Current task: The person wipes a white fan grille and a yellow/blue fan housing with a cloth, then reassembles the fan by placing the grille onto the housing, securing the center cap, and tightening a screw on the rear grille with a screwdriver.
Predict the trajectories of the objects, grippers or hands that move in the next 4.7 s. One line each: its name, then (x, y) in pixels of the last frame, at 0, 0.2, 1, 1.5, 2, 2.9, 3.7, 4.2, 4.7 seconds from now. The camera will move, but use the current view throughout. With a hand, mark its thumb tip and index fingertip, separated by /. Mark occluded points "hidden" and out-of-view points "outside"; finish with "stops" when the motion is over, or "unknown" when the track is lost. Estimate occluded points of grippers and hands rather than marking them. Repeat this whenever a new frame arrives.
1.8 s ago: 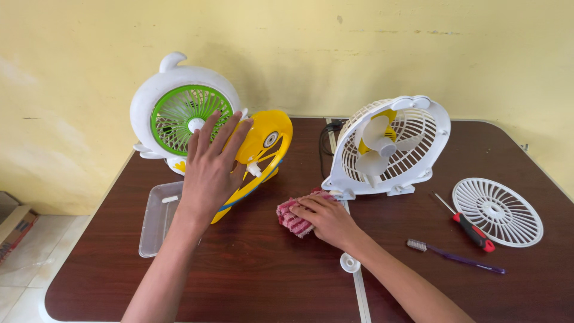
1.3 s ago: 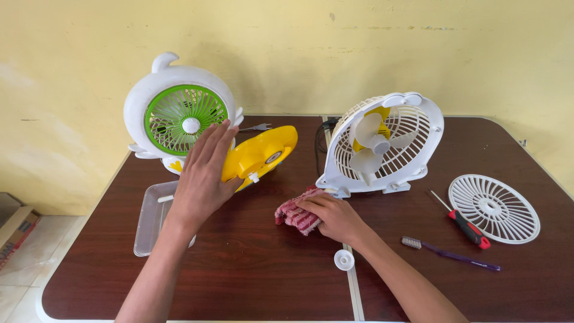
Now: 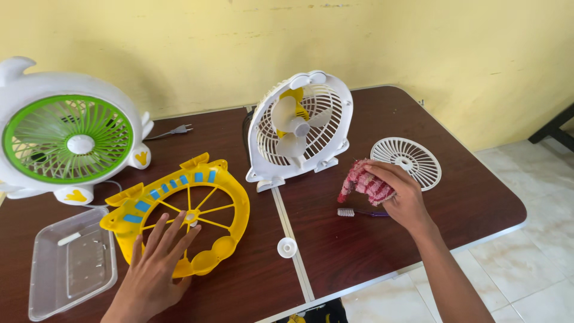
pink striped cloth: (366, 183) (391, 168) (462, 179) (453, 197) (445, 203) stops
left hand: (187, 278)/(200, 219) (217, 285)/(212, 219) (303, 286)/(307, 234) (300, 283)/(298, 231) (291, 273)/(288, 228) (253, 247)/(242, 211) (258, 246)/(248, 215) (269, 241)/(260, 210) (275, 245)/(267, 213)
right hand: (373, 186)/(368, 164) (387, 178)/(384, 157) (463, 197)/(454, 182) (439, 220)/(442, 191) (428, 196)/(439, 172) (330, 147)/(351, 114) (347, 159)/(357, 129) (396, 175)/(405, 148) (385, 173)/(393, 153)

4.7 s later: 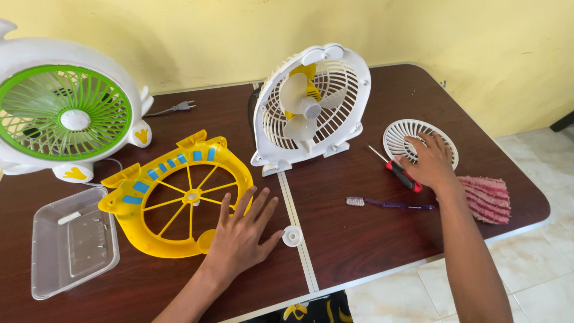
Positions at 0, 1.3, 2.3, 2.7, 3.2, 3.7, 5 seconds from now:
white fan body with blades: (310, 109) (307, 118) (305, 116) (303, 118) (307, 118) (307, 120) (309, 123)
left hand: (279, 233)/(272, 200) (214, 263)/(188, 206) (276, 196)/(263, 153) (270, 186)/(261, 143) (258, 125)/(243, 77) (257, 121)/(253, 84) (181, 273)/(155, 227)
right hand: (399, 161)/(408, 140) (346, 138)/(366, 108) (332, 166)/(368, 115) (335, 165)/(363, 113) (367, 107)/(372, 82) (365, 103)/(369, 87) (257, 224)/(229, 195)

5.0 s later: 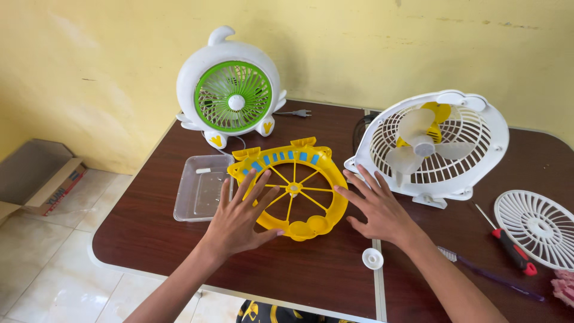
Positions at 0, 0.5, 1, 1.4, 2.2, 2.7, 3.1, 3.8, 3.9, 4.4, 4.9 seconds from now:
yellow and blue fan housing: (293, 188) (293, 188) (295, 190) (306, 188) (316, 196) (329, 171) (356, 166) (332, 173) (325, 172) (297, 172) (292, 188)
left hand: (282, 233)/(276, 188) (262, 226)/(276, 205) (260, 228)/(281, 208) (271, 226)/(292, 197) (292, 236)/(309, 199) (306, 183)/(312, 143) (330, 165)/(331, 124) (306, 154)/(292, 111) (293, 142)/(286, 110) (264, 145)/(255, 124) (264, 171)/(254, 163)
right hand: (349, 220)/(336, 185) (345, 221)/(336, 197) (389, 203)/(386, 180) (443, 204)/(448, 179) (361, 207)/(372, 175) (381, 181)/(396, 157) (410, 174)/(433, 147) (374, 143)/(383, 120) (365, 142)/(376, 117) (478, 173)/(491, 157) (560, 237)/outside

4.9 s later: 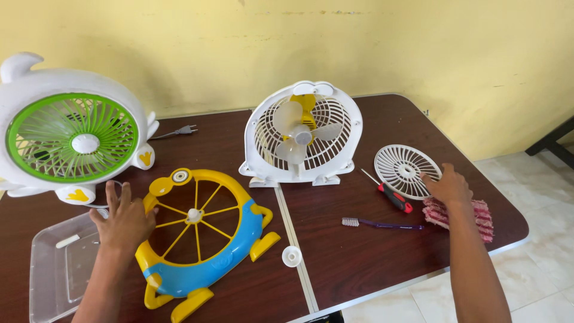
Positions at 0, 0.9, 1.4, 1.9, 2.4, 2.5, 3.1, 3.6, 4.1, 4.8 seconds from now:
yellow and blue fan housing: (195, 218) (185, 230) (185, 230) (185, 230) (185, 230) (185, 230) (185, 230) (185, 230) (185, 230) (189, 224)
round white fan grille: (407, 170) (432, 130) (408, 95) (188, 191) (181, 208) (182, 208) (183, 213) (189, 221) (193, 219) (192, 215)
left hand: (155, 211)/(140, 206) (181, 207)/(159, 177) (175, 210)/(154, 180) (139, 217)/(118, 185) (155, 221)/(142, 197) (165, 225)/(153, 201) (171, 225)/(157, 199) (164, 224)/(150, 198) (174, 227)/(161, 205) (178, 225)/(169, 206)
right hand: (422, 176)/(444, 164) (469, 147)/(471, 139) (428, 155)/(435, 145) (226, 211)/(223, 217) (225, 221)/(214, 228) (221, 224)/(214, 228) (216, 230)/(192, 222) (229, 234)/(203, 229) (227, 234)/(204, 225) (239, 220)/(211, 215)

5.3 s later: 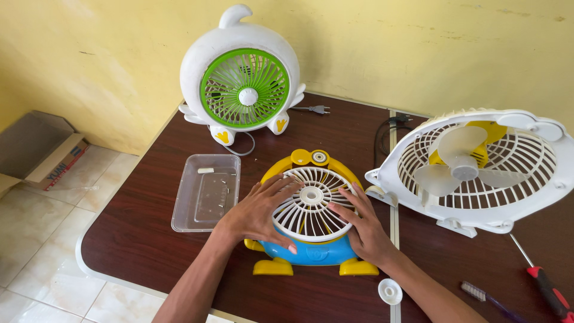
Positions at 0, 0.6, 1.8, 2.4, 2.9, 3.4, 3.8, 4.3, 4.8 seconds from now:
small white center cap: (389, 291) (389, 291) (389, 291) (389, 291) (389, 291) (389, 291) (384, 289) (389, 270) (313, 198)
left hand: (292, 256)/(300, 185) (298, 238)/(299, 180) (298, 244)/(299, 186) (300, 241)/(301, 186) (299, 238)/(299, 192) (305, 241)/(302, 186) (307, 239)/(307, 184) (307, 234)/(304, 186) (306, 226)/(300, 180)
right hand: (352, 226)/(330, 207) (351, 218)/(332, 204) (346, 237)/(332, 206) (337, 232)/(331, 206) (339, 230)/(330, 206) (374, 258)/(372, 228) (383, 310)/(374, 258) (388, 289)/(373, 260) (309, 211)/(316, 194)

